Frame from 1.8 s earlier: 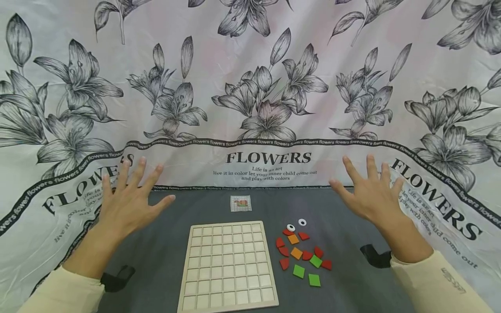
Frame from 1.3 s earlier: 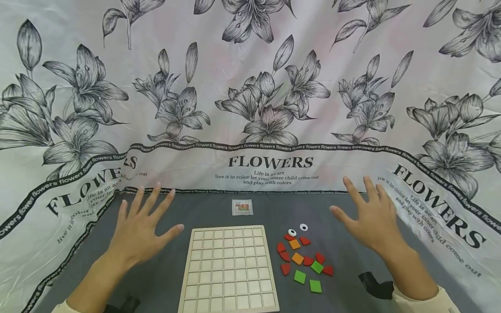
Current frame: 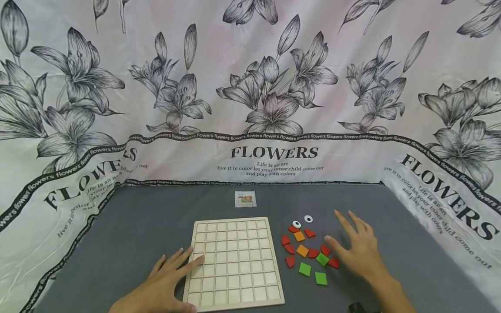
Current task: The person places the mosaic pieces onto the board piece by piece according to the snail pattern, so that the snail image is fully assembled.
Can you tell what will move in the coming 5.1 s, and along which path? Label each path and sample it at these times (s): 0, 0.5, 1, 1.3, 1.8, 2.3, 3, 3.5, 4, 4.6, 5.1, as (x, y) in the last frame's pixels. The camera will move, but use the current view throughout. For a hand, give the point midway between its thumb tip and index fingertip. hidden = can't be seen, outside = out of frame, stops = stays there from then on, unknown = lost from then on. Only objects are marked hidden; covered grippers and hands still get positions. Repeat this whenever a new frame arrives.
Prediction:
red quarter-circle tile: (325, 250) (325, 250) (325, 250) (325, 250) (325, 250) (325, 250) (327, 248) (328, 240) (309, 226) (274, 212) (257, 227)
right hand: (333, 222) (332, 226) (329, 231) (327, 236) (326, 245) (326, 245) (327, 244) (327, 240) (309, 227) (273, 213) (256, 228)

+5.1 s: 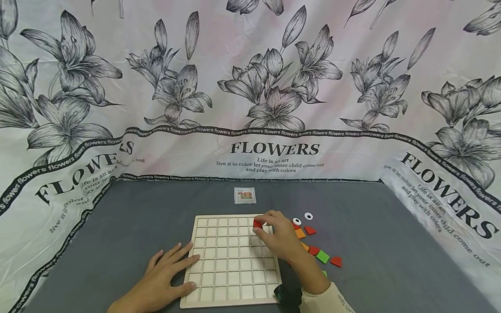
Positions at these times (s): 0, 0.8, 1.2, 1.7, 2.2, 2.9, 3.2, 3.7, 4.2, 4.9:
red quarter-circle tile: (258, 224) (256, 238) stops
right hand: (257, 225) (255, 238) (256, 238) (260, 227) (294, 216) (336, 237) (336, 248) (332, 257) (331, 256) (333, 250)

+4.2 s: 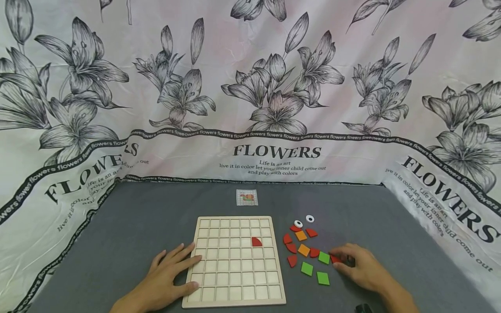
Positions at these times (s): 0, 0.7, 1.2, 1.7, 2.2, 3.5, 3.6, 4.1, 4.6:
red quarter-circle tile: (335, 258) (336, 254) (338, 258) (338, 257) (336, 252) (258, 246) (258, 246) (257, 251) (257, 250)
right hand: (333, 258) (334, 252) (334, 255) (334, 257) (332, 253) (257, 247) stops

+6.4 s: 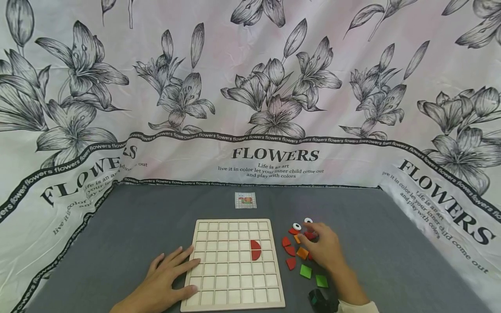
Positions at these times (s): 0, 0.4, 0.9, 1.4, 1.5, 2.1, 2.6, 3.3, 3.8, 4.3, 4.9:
orange square tile: (298, 238) (299, 238) (300, 239) (301, 231) (299, 228) (280, 218) (257, 218) (246, 235) (246, 242) stops
right hand: (303, 229) (299, 236) (302, 238) (301, 229) (299, 228) (280, 219) (258, 219) (247, 234) (246, 241) (246, 242) (256, 223)

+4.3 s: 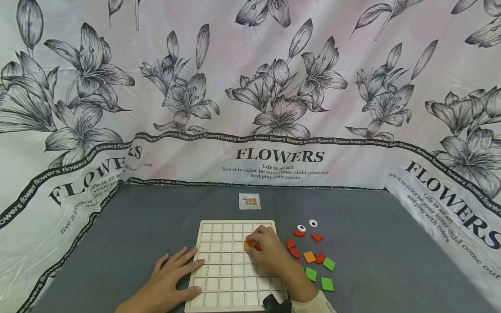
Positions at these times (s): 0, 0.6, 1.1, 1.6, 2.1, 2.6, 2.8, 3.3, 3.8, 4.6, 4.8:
orange square tile: (309, 256) (309, 256) (309, 256) (309, 256) (309, 256) (309, 257) (309, 256) (306, 247) (293, 238) (257, 237) (252, 240)
right hand: (251, 243) (261, 225) (290, 218) (309, 234) (308, 248) (308, 257) (309, 256) (306, 246) (293, 238) (258, 239) (254, 240)

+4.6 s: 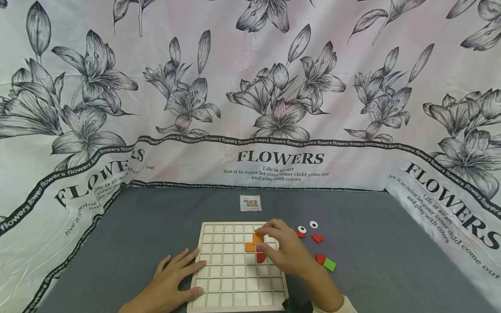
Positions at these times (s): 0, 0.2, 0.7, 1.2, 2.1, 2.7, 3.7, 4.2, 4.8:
orange square tile: (258, 238) (254, 241) (251, 253) (250, 257) stops
right hand: (259, 240) (255, 241) (253, 252) (251, 255) (266, 244) (304, 239) (315, 255) stops

